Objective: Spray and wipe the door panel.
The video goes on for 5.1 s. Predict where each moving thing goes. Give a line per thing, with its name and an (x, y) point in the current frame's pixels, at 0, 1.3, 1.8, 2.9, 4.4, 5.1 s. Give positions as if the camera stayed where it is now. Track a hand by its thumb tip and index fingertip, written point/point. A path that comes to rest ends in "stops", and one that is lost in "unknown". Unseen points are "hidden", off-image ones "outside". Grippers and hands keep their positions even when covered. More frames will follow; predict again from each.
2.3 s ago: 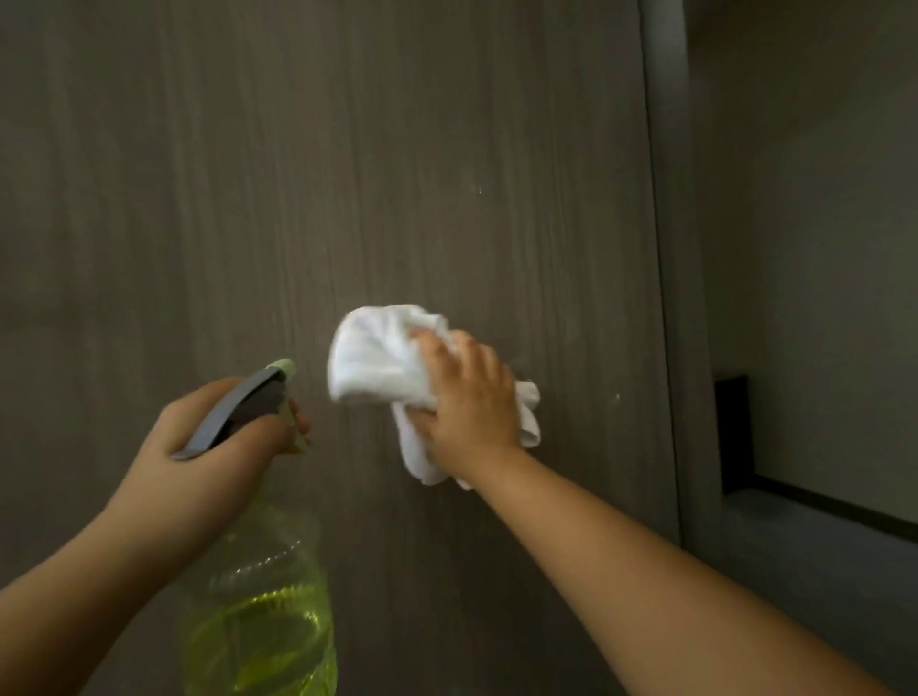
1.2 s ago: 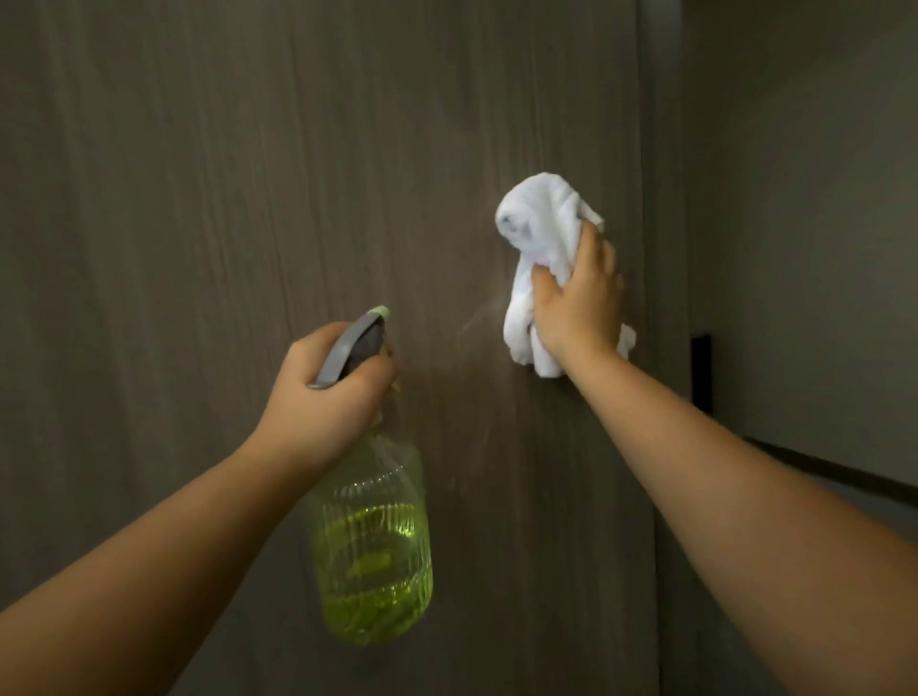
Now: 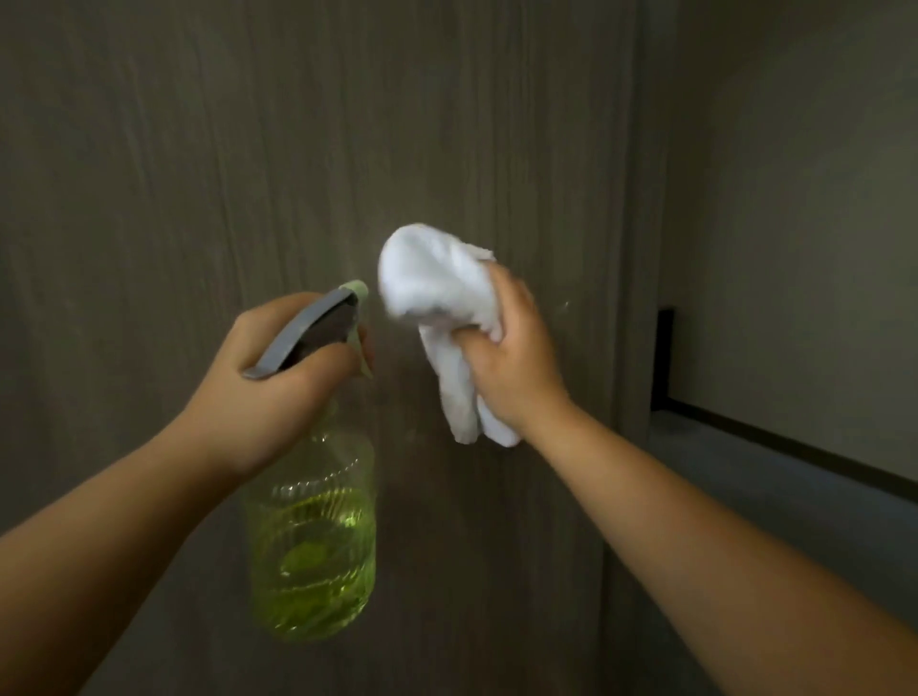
green spray bottle: (311, 495) (392, 452) (345, 494) (260, 597) (199, 633) (103, 594)
white towel: (448, 313) (488, 350) (578, 273) (421, 335) (520, 326) (381, 359)
left hand: (368, 344)/(366, 344) (423, 318)/(421, 324) (389, 363)/(395, 341) (310, 443)/(313, 438) (253, 483)/(262, 477) (159, 403)/(156, 353)
right hand: (456, 316)/(460, 266) (481, 367)/(512, 311) (575, 275)/(610, 248) (426, 357)/(432, 291) (509, 343)/(547, 299) (373, 355)/(416, 305)

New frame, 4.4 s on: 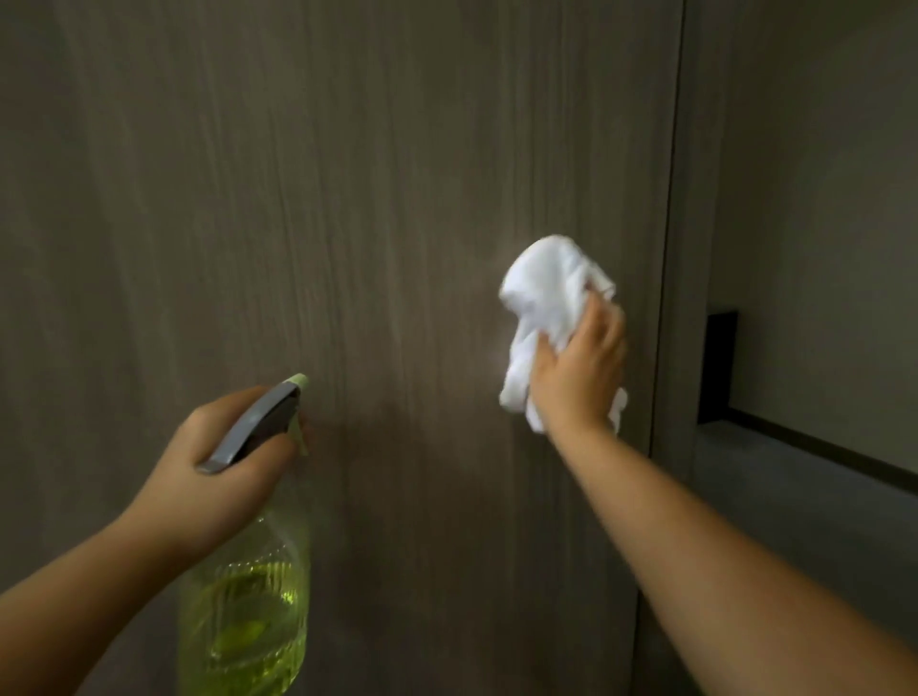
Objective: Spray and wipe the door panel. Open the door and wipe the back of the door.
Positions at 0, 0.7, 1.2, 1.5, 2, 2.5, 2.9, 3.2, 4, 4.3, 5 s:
green spray bottle: (248, 567) (175, 527) outside outside hidden hidden hidden hidden hidden hidden hidden
white towel: (554, 316) (415, 339) (341, 109) outside outside hidden hidden hidden hidden hidden hidden
brown wooden door: (344, 301) (344, 301) (344, 301) (344, 301) (344, 301) outside outside hidden hidden hidden hidden
left hand: (297, 442)/(306, 440) (223, 370)/(222, 327) outside outside unknown
right hand: (542, 332)/(582, 290) (406, 334)/(449, 291) (348, 95)/(355, 30) outside unknown

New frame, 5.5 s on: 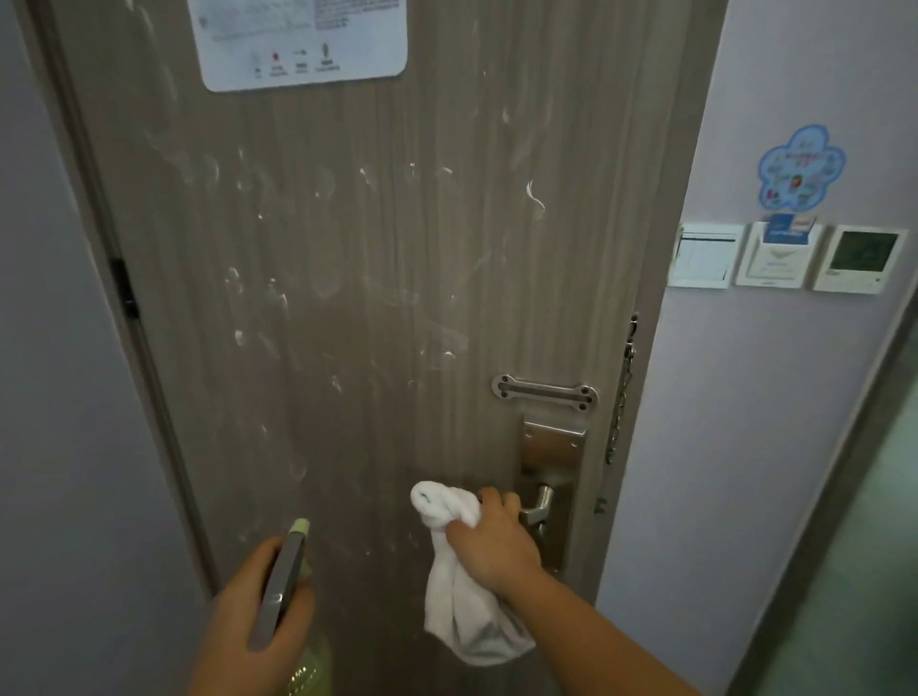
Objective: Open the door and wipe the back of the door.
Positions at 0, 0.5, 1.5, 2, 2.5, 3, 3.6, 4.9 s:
green spray bottle: (307, 660) (327, 524) (316, 458) (316, 419) (309, 394) (257, 411) (303, 398) (250, 407)
white towel: (459, 577) (488, 501) (463, 445) (373, 351) (348, 337) (361, 366) (356, 356) (286, 411)
brown wooden door: (394, 316) (375, 305) (354, 295) (317, 238) stops
left hand: (318, 575)/(325, 532) (341, 475)/(349, 447) (360, 397)/(349, 389) (354, 344)/(339, 319) (322, 292)/(318, 284) (305, 330)/(303, 330) (334, 327)/(315, 310) (285, 331)/(300, 308)
right hand: (448, 515)/(475, 490) (475, 457)/(500, 445) (452, 410)/(459, 398) (371, 314)/(410, 311) (340, 339)/(353, 315) (398, 262)/(398, 271) (353, 253)/(356, 255) (285, 313)/(299, 341)

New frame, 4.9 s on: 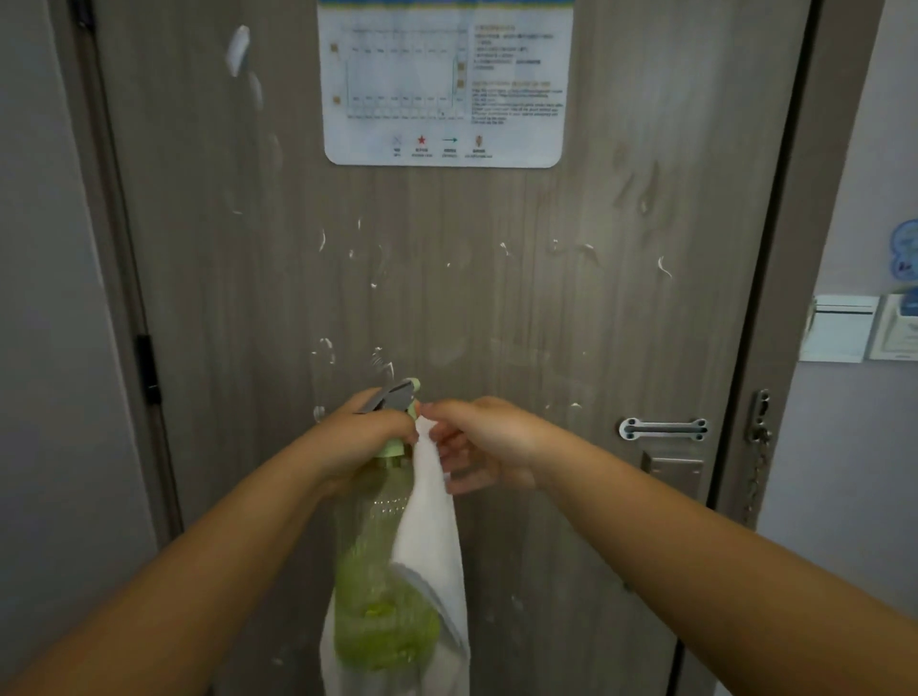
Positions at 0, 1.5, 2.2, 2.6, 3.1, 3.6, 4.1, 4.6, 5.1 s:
green spray bottle: (384, 552) (393, 556) (425, 556) (411, 578) (404, 539) (402, 472) (413, 387) (373, 494) (414, 518)
white towel: (427, 552) (520, 523) (482, 550) (486, 559) (504, 537) (488, 501) (482, 428) (515, 475) (518, 455)
left hand: (423, 441)/(432, 408) (453, 460)/(448, 446) (456, 452)/(452, 437) (457, 488)/(475, 446) (461, 473)/(444, 415) (462, 374)/(447, 353) (444, 281)/(435, 269) (444, 375)/(415, 386) (450, 406)/(448, 402)
right hand: (413, 415)/(422, 447) (526, 413)/(538, 410) (482, 431)/(479, 437) (468, 469)/(472, 452) (492, 422)/(472, 427) (500, 448)/(512, 398) (460, 460)/(455, 437) (548, 347)/(523, 362) (527, 404)/(499, 385)

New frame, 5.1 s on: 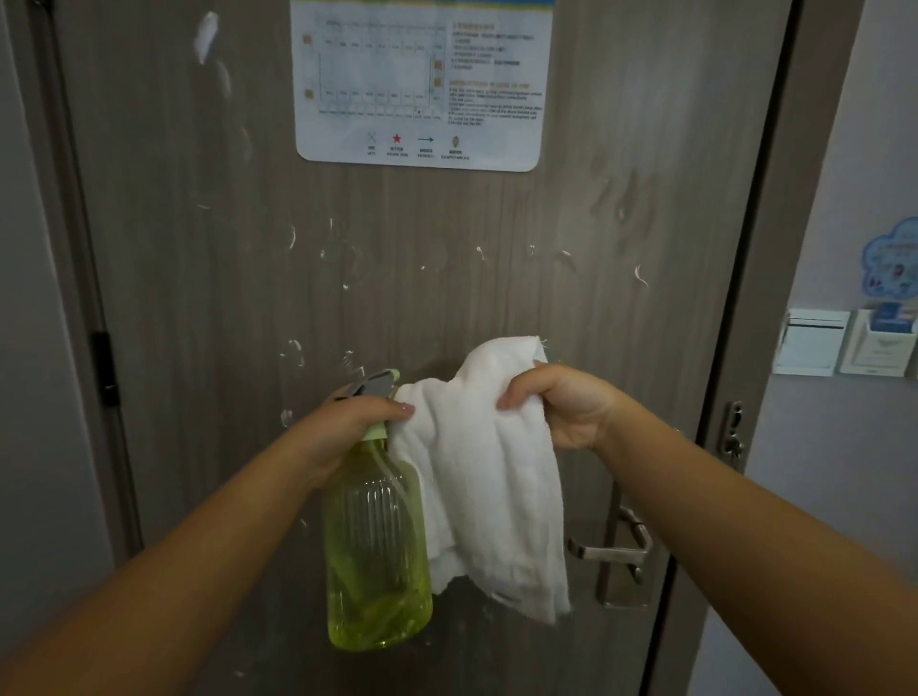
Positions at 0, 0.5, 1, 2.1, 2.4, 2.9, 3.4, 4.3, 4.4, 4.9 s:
green spray bottle: (374, 531) (364, 518) (333, 483) (433, 522) (427, 504) (456, 436) (542, 365) (553, 315) (549, 305) (527, 329)
white towel: (485, 466) (475, 483) (529, 486) (509, 428) (516, 414) (557, 376) (737, 342) (640, 135) (623, 161) (618, 207)
left hand: (416, 414)/(416, 410) (412, 400)/(409, 403) (419, 381)/(397, 359) (485, 418)/(466, 364) (488, 400)/(480, 345) (520, 286)/(523, 279) (596, 256)/(594, 276) (567, 203)/(571, 208) (571, 197)/(566, 205) (536, 231)/(549, 231)
right hand: (494, 415)/(467, 394) (497, 461)/(491, 350) (519, 398)/(509, 413) (505, 375)/(494, 372) (522, 354)/(509, 367) (563, 300)/(532, 320) (777, 276)/(766, 280) (624, 152)/(655, 85) (612, 185)/(637, 120) (616, 220)/(629, 171)

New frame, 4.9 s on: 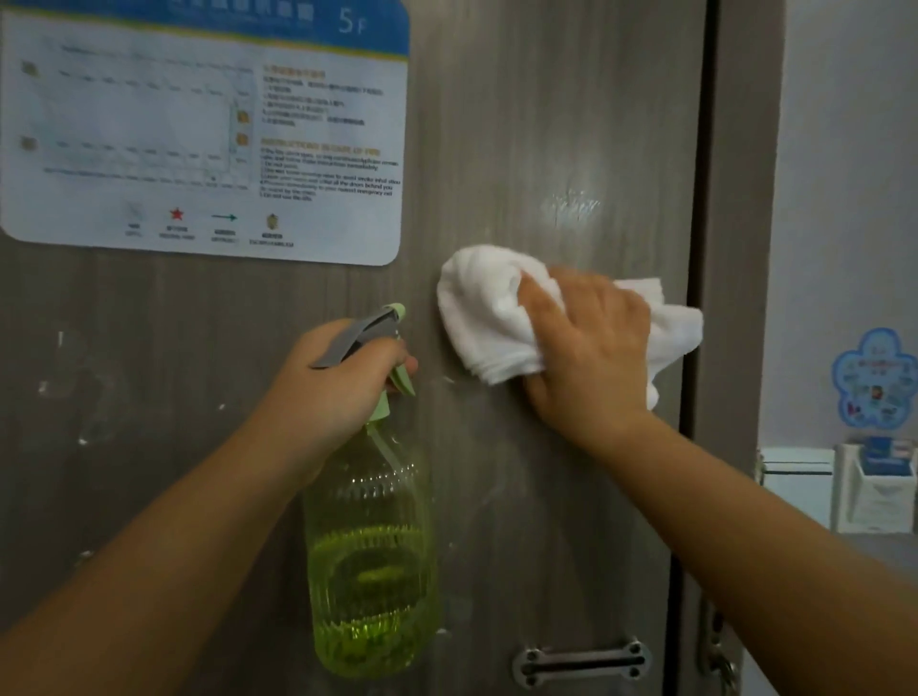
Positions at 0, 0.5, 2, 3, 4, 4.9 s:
green spray bottle: (372, 524) (352, 508) outside outside outside outside
white towel: (516, 316) (511, 229) (660, 387) (576, 429) (554, 501) (364, 375)
left hand: (390, 353)/(409, 354) (387, 345)/(400, 341) (469, 539)/(486, 534) (391, 549)/(386, 552) (349, 546)/(355, 546) (227, 515)/(235, 520)
right hand: (517, 333)/(525, 268) (507, 252)/(520, 179) (662, 360)/(680, 319) (567, 454)/(591, 395) (548, 503)/(561, 463) (359, 399)/(375, 352)

